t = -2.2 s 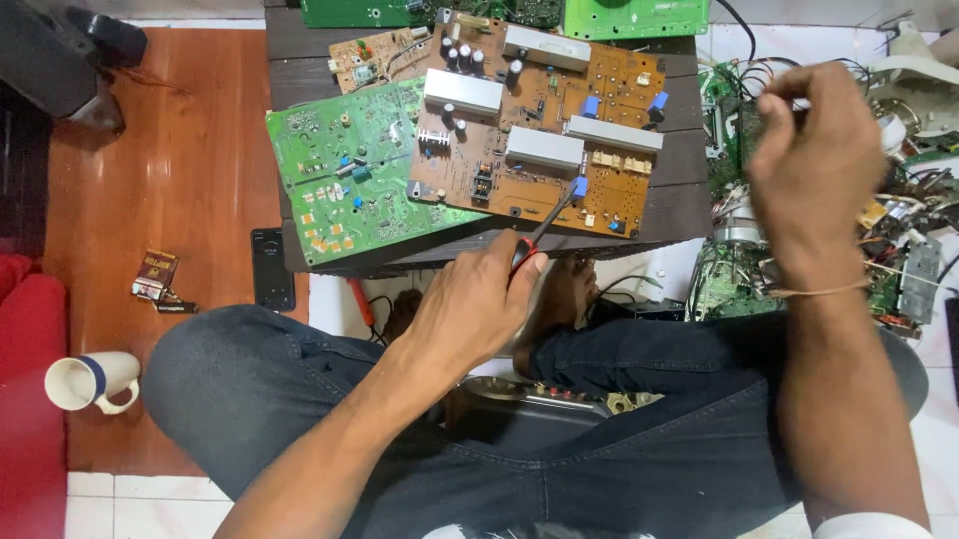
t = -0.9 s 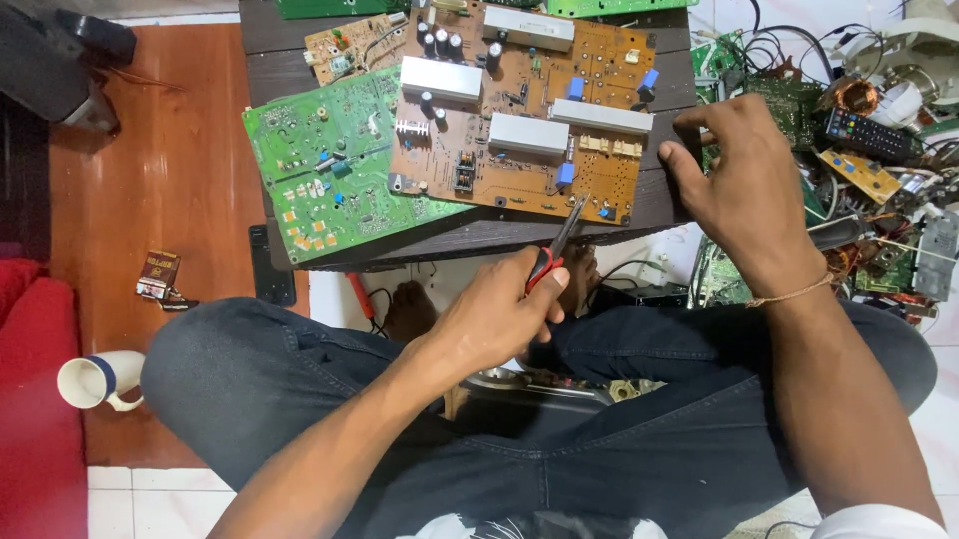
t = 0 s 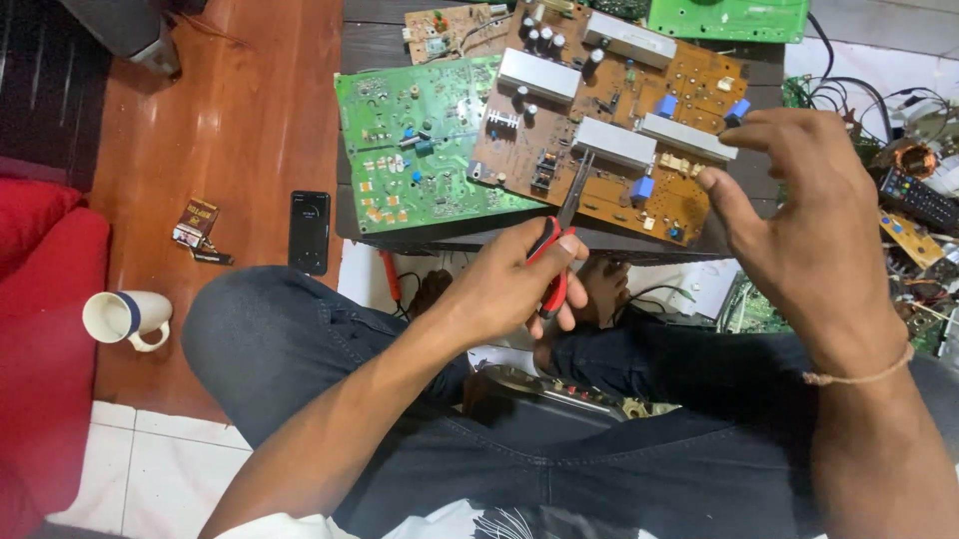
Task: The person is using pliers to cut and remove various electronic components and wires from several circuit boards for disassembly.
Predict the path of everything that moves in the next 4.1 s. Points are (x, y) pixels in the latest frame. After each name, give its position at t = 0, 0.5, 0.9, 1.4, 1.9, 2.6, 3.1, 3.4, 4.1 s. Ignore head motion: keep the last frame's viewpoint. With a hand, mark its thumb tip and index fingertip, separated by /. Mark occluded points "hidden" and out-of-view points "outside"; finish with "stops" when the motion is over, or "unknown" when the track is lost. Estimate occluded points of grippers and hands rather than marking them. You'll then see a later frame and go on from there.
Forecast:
red-handled needle-nose pliers: (559, 232) (508, 251) (487, 267) (506, 291) (516, 294) (510, 269) (509, 262) stops
large brown circuit board with silver heatsinks: (611, 120) (611, 120) (611, 120) (623, 130) (639, 144) (637, 163) (636, 173) (631, 184) (629, 182)
left hand: (570, 243)/(580, 259) (521, 253)/(539, 271) (503, 280)/(512, 296) (525, 317)/(533, 316) (537, 317)/(539, 316) (527, 289)/(529, 296) (527, 282)/(526, 288) (529, 278)/(525, 289) (532, 278)/(531, 284)
right hand: (712, 176)/(734, 142) (636, 209)/(648, 179) (669, 122)/(703, 129) (671, 89)/(692, 46) (660, 94)/(680, 50) (680, 107)/(687, 71) (681, 142)/(676, 85) (672, 153)/(654, 96) (667, 154)/(643, 137)

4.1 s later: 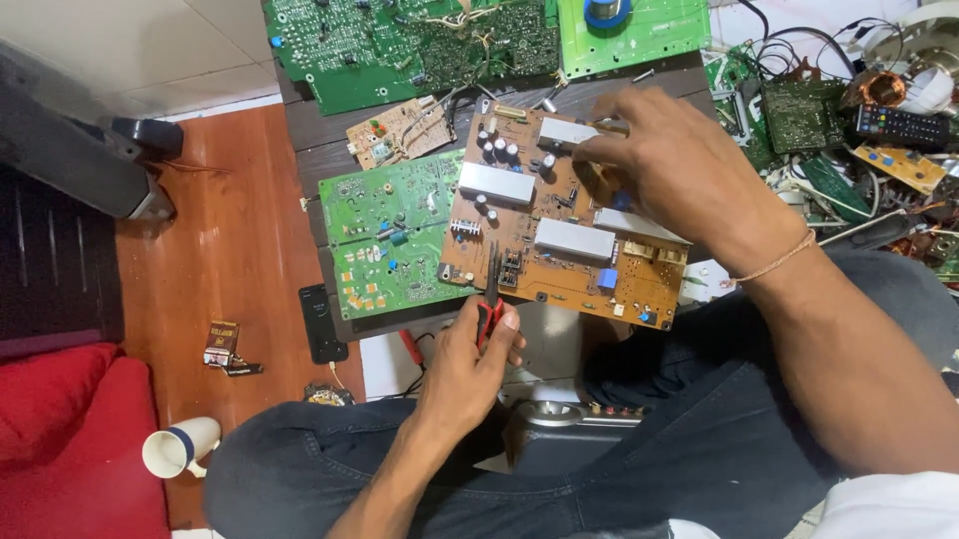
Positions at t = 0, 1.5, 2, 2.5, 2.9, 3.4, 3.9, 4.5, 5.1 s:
red-handled needle-nose pliers: (490, 305) (502, 312) (501, 313) (511, 319) (511, 319) (507, 314) (519, 322) (449, 297) (507, 317)
large brown circuit board with silver heatsinks: (572, 213) (577, 211) (578, 214) (582, 215) (580, 212) (583, 206) (588, 211) (576, 163) (781, 27)
left hand: (512, 321)/(515, 324) (519, 328)/(518, 333) (518, 330)/(512, 335) (525, 336)/(514, 342) (523, 334)/(513, 339) (523, 336)/(523, 325) (545, 347)/(547, 322) (488, 316)/(479, 248) (533, 326)/(552, 297)
right hand: (607, 173)/(579, 164) (564, 176)/(561, 150) (551, 153)/(551, 134) (550, 138)/(525, 126) (546, 135)/(526, 125) (582, 141)/(582, 114) (587, 146)/(581, 104) (668, 157)/(656, 121) (837, 91)/(858, 98)

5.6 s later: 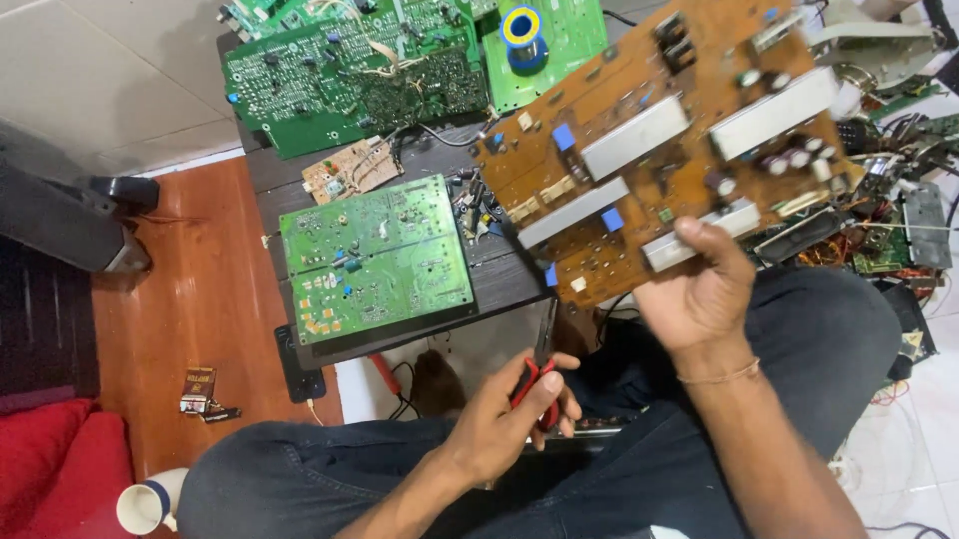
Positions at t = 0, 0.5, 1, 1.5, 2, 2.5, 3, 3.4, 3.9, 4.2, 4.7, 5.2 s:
red-handled needle-nose pliers: (538, 368) (537, 360) (538, 359) (530, 350) (526, 346) (513, 343) (510, 339) (514, 341) (512, 335) stops
large brown circuit board with silver heatsinks: (667, 150) (645, 198) (656, 199) (653, 195) (632, 207) (602, 207) stops
left hand: (554, 375)/(573, 363) (553, 377)/(565, 365) (555, 373)/(563, 364) (548, 362)/(555, 357) (542, 352)/(554, 350) (532, 348)/(542, 352) (526, 345)/(538, 356) (514, 338)/(543, 349) (510, 331)/(541, 352) (514, 330)/(542, 360) (514, 321)/(533, 359) (516, 326)/(534, 360)
right hand: (685, 231)/(688, 216) (669, 274)/(655, 235) (693, 250)/(675, 217) (685, 245)/(677, 221) (664, 233)/(657, 242) (617, 248)/(610, 296) (586, 316)/(612, 342) (565, 278)/(586, 276) (545, 284)/(559, 282) (547, 286)/(559, 280) (532, 281)/(520, 255) (532, 281)/(520, 257)

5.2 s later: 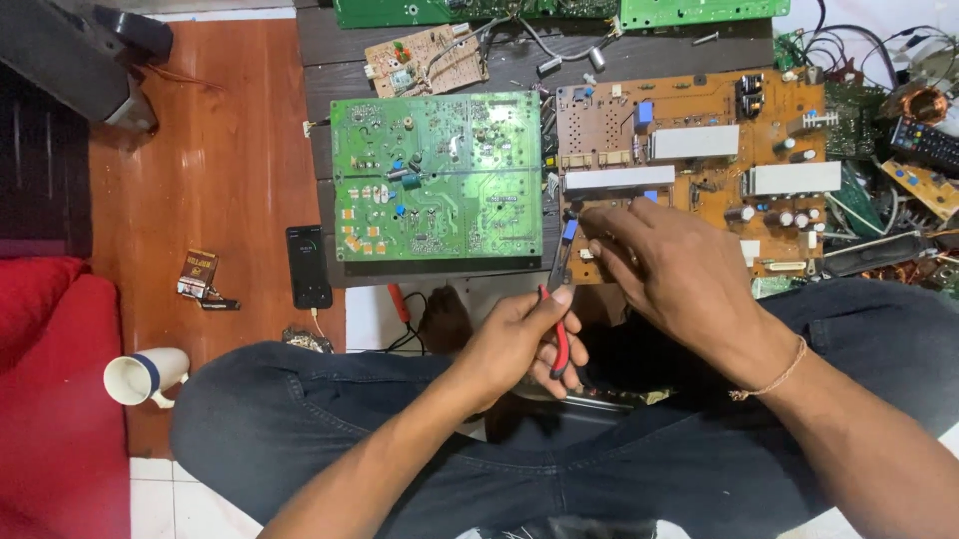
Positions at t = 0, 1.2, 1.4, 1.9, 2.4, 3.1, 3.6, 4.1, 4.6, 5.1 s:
red-handled needle-nose pliers: (553, 296) (552, 279) (554, 281) (548, 287) (557, 300) (550, 305) (545, 307) (538, 307) (529, 298) (528, 309)
large brown circuit board with silver heatsinks: (694, 175) (683, 169) (683, 167) (683, 175) (684, 178) (680, 177) (686, 176) (677, 179) (677, 179) (679, 162)
left hand: (564, 290)/(572, 329) (554, 265)/(571, 306) (556, 266)/(571, 308) (559, 280)/(565, 324) (570, 295)/(575, 334) (561, 315)/(557, 335) (558, 317)/(557, 331) (553, 321)/(552, 336) (546, 309)/(548, 319) (546, 333)/(535, 347)
right hand: (600, 245)/(592, 215) (597, 236)/(584, 201) (596, 235)/(591, 194) (595, 245)/(588, 207) (575, 258)/(583, 222) (563, 252)/(586, 230) (577, 245)/(591, 226) (611, 233)/(610, 212) (672, 295)/(664, 224) (658, 253)/(664, 225)

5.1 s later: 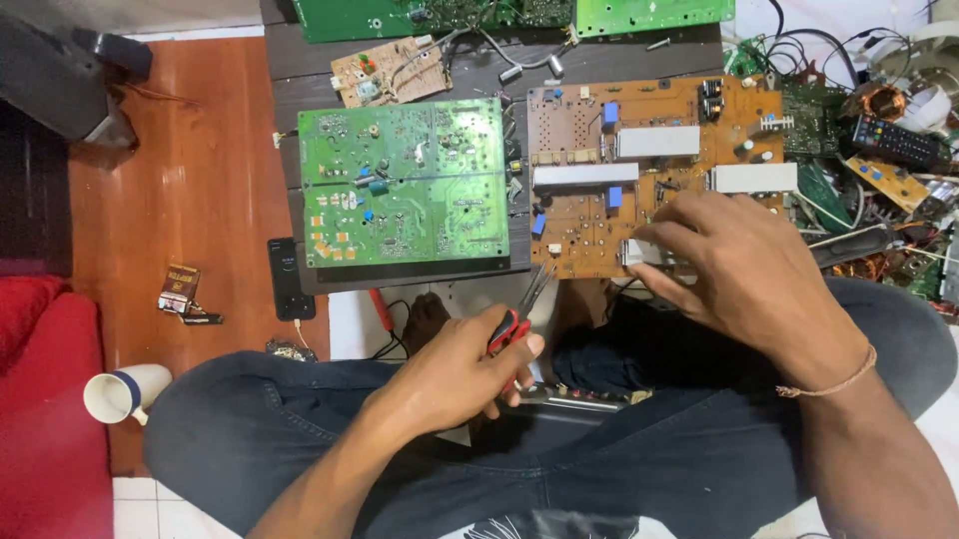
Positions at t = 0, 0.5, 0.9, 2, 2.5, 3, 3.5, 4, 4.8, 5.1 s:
red-handled needle-nose pliers: (515, 322) (544, 317) (555, 309) (544, 298) (550, 297) (543, 311) (556, 318) (552, 300) (580, 308) (571, 318)
left hand: (534, 345)/(523, 359) (545, 311)/(566, 339) (556, 301)/(576, 336) (553, 288)/(562, 333) (554, 284)/(569, 328) (559, 306)/(565, 349) (568, 316)/(579, 347) (562, 299)/(574, 330) (594, 306)/(598, 335) (586, 319)/(590, 350)
right hand: (642, 264)/(647, 237) (639, 265)/(643, 234) (630, 265)/(637, 231) (630, 266)/(630, 234) (632, 266)/(630, 236) (627, 267)/(628, 240) (627, 270)/(624, 237) (648, 275)/(631, 239) (667, 278)/(662, 234) (674, 288)/(657, 234)

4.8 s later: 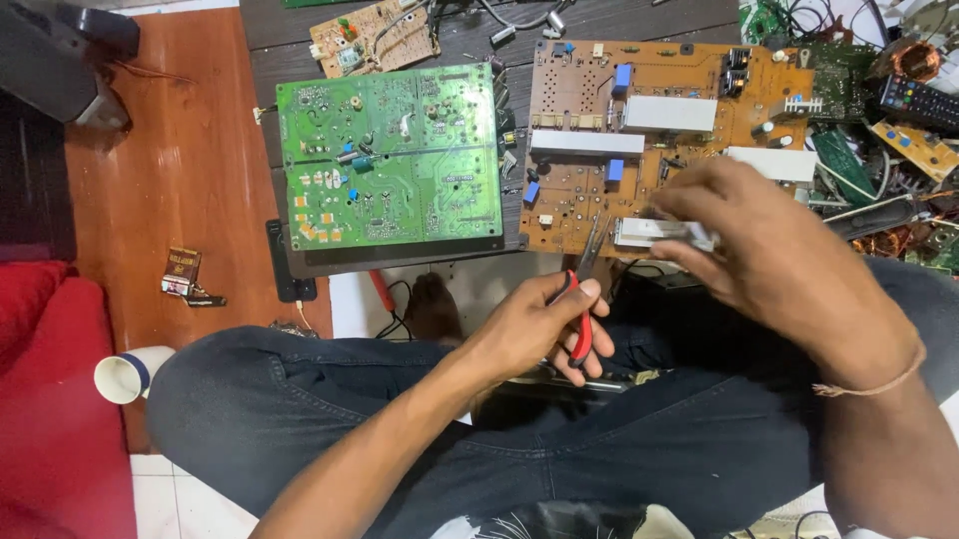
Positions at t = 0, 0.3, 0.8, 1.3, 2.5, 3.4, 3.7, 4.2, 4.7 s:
red-handled needle-nose pliers: (578, 286) (569, 297) (582, 307) (600, 305) (590, 297) (580, 297) (576, 297) (574, 295) (563, 286)
left hand: (593, 284)/(599, 315) (584, 298)/(590, 330) (595, 307)/(602, 339) (611, 300)/(623, 334) (603, 292)/(609, 330) (592, 294)/(594, 334) (589, 293)/(586, 335) (593, 289)/(581, 333) (593, 291)/(567, 332)
right hand: (670, 253)/(663, 205) (677, 263)/(658, 205) (664, 255)/(643, 216) (658, 248)/(640, 219) (656, 245)/(640, 208) (657, 246)/(639, 210) (656, 247)/(640, 210) (657, 246)/(642, 206) (646, 243)/(641, 207)

